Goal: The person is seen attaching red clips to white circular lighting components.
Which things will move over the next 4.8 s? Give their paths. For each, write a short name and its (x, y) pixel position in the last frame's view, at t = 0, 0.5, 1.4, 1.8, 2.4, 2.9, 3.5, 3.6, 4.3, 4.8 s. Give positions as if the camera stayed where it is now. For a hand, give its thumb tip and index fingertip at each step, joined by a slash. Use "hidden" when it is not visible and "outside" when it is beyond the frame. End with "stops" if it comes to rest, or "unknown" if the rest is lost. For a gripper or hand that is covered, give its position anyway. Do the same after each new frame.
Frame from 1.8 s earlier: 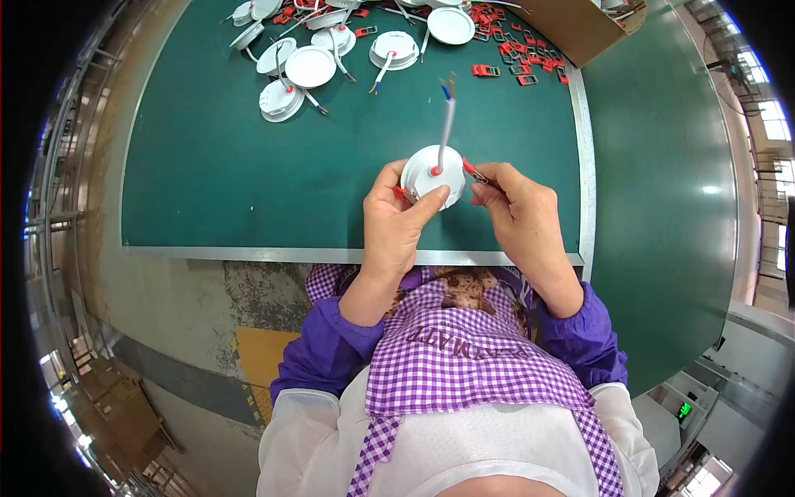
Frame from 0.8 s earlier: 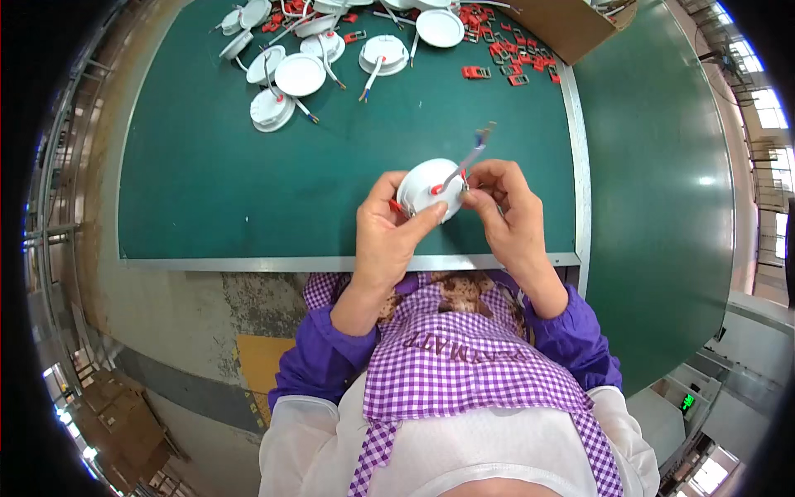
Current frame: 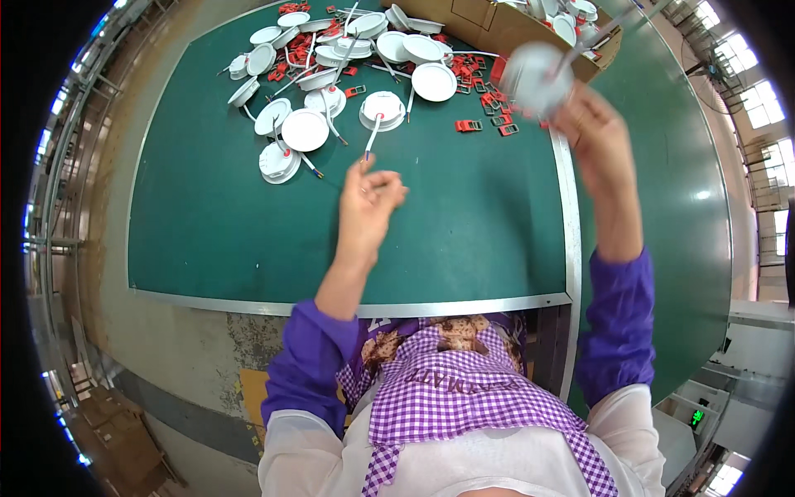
white round downlight with cable: (383, 111) (391, 136) (431, 248) (436, 252) (442, 248) (451, 244) (451, 245) (452, 251) (454, 267) (405, 249)
red spring clip: (468, 125) (464, 131) (473, 223) (475, 240) (461, 239) (468, 232) (468, 233) (468, 237) (466, 243) (372, 240)
left hand: (403, 181)/(381, 156) (377, 132)/(375, 124) (438, 246)/(421, 211) (448, 258)/(434, 228) (458, 256)/(445, 232) (465, 253)/(452, 227) (459, 257)/(456, 230) (461, 263)/(458, 233) (449, 293)/(451, 235) (393, 233)/(392, 221)
right hand: (565, 101)/(555, 88) (474, 134)/(473, 122) (482, 208)/(472, 201) (481, 236)/(477, 227) (474, 253)/(471, 242) (483, 249)/(482, 235) (485, 250)/(478, 235) (481, 252)/(482, 224) (466, 272)/(466, 249) (456, 178)/(470, 167)

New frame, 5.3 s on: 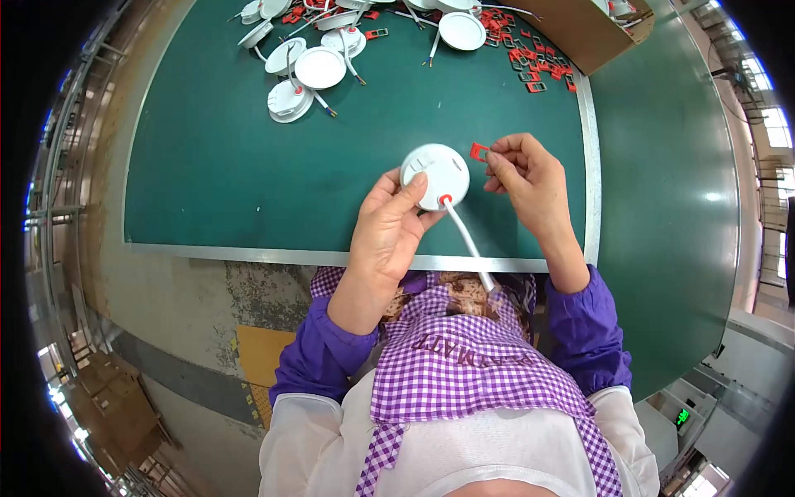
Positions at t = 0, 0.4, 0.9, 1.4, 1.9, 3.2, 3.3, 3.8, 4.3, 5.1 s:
white round downlight with cable: (435, 176) (438, 173) (438, 175) (445, 187) (475, 192) outside stops
red spring clip: (399, 188) (407, 194) (406, 194) (416, 205) (443, 201) hidden hidden hidden hidden hidden
red spring clip: (481, 153) (477, 164) (471, 164) (487, 170) (506, 176) hidden hidden hidden hidden hidden
pile of white downlights and red clips: (325, 37) (325, 37) (325, 37) (325, 37) (325, 37) (325, 37) outside (351, 42) (385, 104) (385, 104)
left hand: (420, 176)/(422, 162) (446, 180)/(429, 161) (447, 188)/(436, 162) (458, 203)/(447, 174) (483, 205)/(477, 168) outside outside outside outside outside
right hand: (491, 155)/(494, 154) (483, 181)/(486, 171) (479, 183)/(482, 175) (478, 194)/(486, 157) (498, 196)/(496, 168) outside outside outside (401, 36)/(381, 3) (501, 53)/(503, 19)

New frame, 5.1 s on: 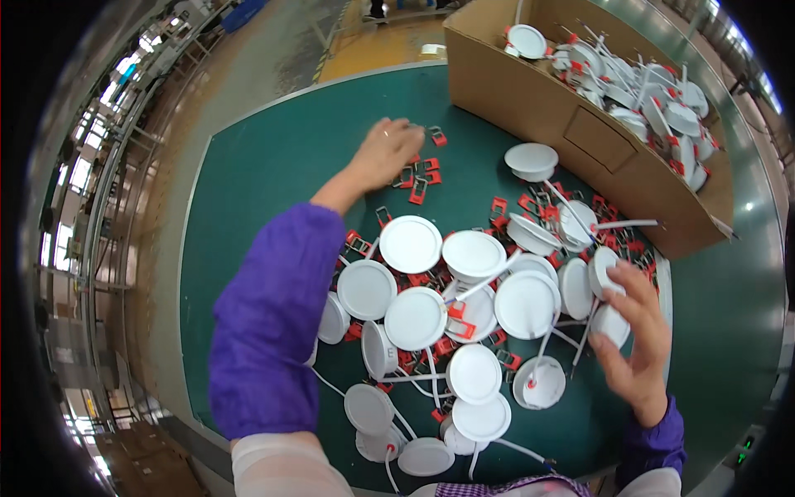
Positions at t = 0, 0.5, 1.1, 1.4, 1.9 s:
white round downlight with cable: hidden hidden (520, 228) (519, 288) (538, 371)
left hand: (415, 140)/(418, 132) (511, 189)/(504, 171) (287, 281)/(308, 261) (288, 389)/(287, 350) (562, 466)/(574, 444)
right hand: (595, 336)/(604, 294) (551, 212)/(551, 190) (544, 227)/(543, 215) (579, 306)/(580, 290) (575, 381)/(577, 374)

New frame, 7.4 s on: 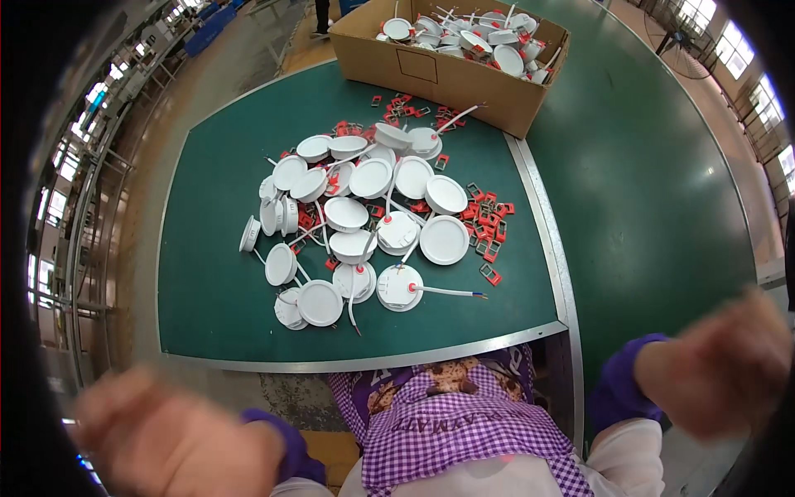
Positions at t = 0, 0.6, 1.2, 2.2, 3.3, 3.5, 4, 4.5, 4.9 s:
white round downlight with cable: (400, 287) (404, 313) (422, 323) (428, 317) (448, 320) (450, 319) (458, 317) (458, 326) (453, 336)
red spring clip: (491, 275) (480, 274) (479, 283) hidden (467, 299) (467, 299) (471, 298) (473, 306) (467, 311)

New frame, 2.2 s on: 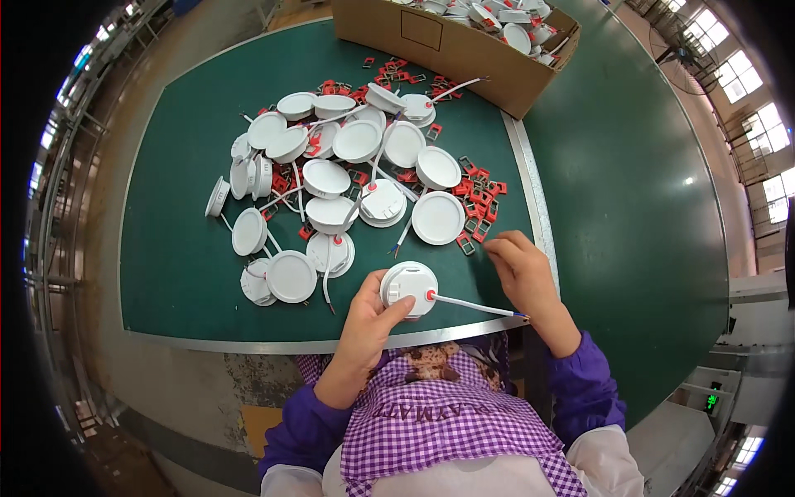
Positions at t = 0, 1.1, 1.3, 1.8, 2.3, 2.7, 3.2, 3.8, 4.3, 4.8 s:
white round downlight with cable: (409, 290) (430, 296) (434, 295) (443, 294) (442, 304) (435, 314) (438, 323) (391, 307) (419, 294) (421, 287)
red spring clip: hidden (455, 276) (455, 277) (460, 276) (461, 285) (454, 290) (461, 301) (365, 294) (378, 300) (392, 306)
red spring clip: (481, 231) (481, 231) (481, 231) (481, 231) (481, 231) (481, 231) (481, 231) (488, 233) (460, 272) (448, 281)
left hand: (410, 297)/(403, 273) (435, 303)/(425, 283) (440, 303)/(428, 283) (448, 305)/(434, 280) (447, 315)/(438, 291) (444, 324)/(437, 298) (448, 336)/(443, 311) (395, 309)/(384, 275) (412, 295)/(403, 278) (425, 299)/(407, 277)
right hand: (494, 252)/(495, 245) (465, 290)/(460, 275) (470, 290)/(466, 276) (471, 304)/(462, 287) (465, 306)/(464, 288) (465, 315)/(460, 301) (454, 331)/(455, 283) (507, 237)/(500, 227) (465, 282)/(469, 277) (451, 303)/(455, 291)

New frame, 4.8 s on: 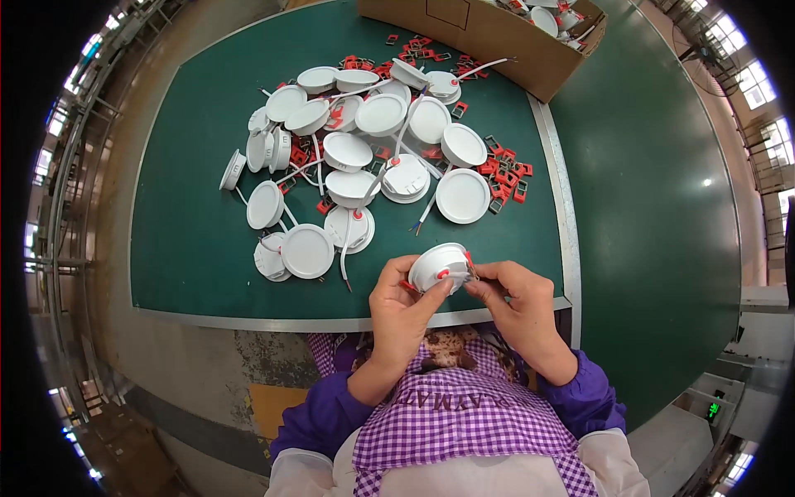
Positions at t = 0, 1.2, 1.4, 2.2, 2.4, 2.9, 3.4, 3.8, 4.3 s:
white round downlight with cable: (440, 268) (453, 290) (474, 265) hidden hidden hidden hidden hidden hidden
white round downlight with cable: (463, 196) (463, 196) (463, 196) (454, 216) (424, 226) (425, 251) (431, 252) (435, 255) (441, 264)
red spring clip: (409, 287) (417, 305) hidden hidden hidden hidden hidden hidden hidden
red spring clip: (470, 262) (486, 271) (509, 244) hidden hidden hidden hidden hidden hidden
red spring clip: hidden hidden hidden (520, 174) (521, 174) (475, 220) (464, 228) (459, 235) (469, 244)
left hand: (446, 280)/(429, 256) (461, 313)/(455, 285) (472, 293)/(461, 250) (459, 243)/(447, 179) (423, 244)/(417, 196) (438, 263)/(430, 233) (447, 262)/(438, 244) (452, 266)/(439, 248) (456, 280)/(445, 258)
right hand: (473, 285)/(478, 272) (481, 301)/(480, 258) (500, 263)/(499, 235) (516, 199)/(523, 183) (512, 208)/(523, 194) (489, 223)/(491, 214) (478, 251)/(477, 237) (477, 259)/(470, 242) (476, 267)/(476, 242)

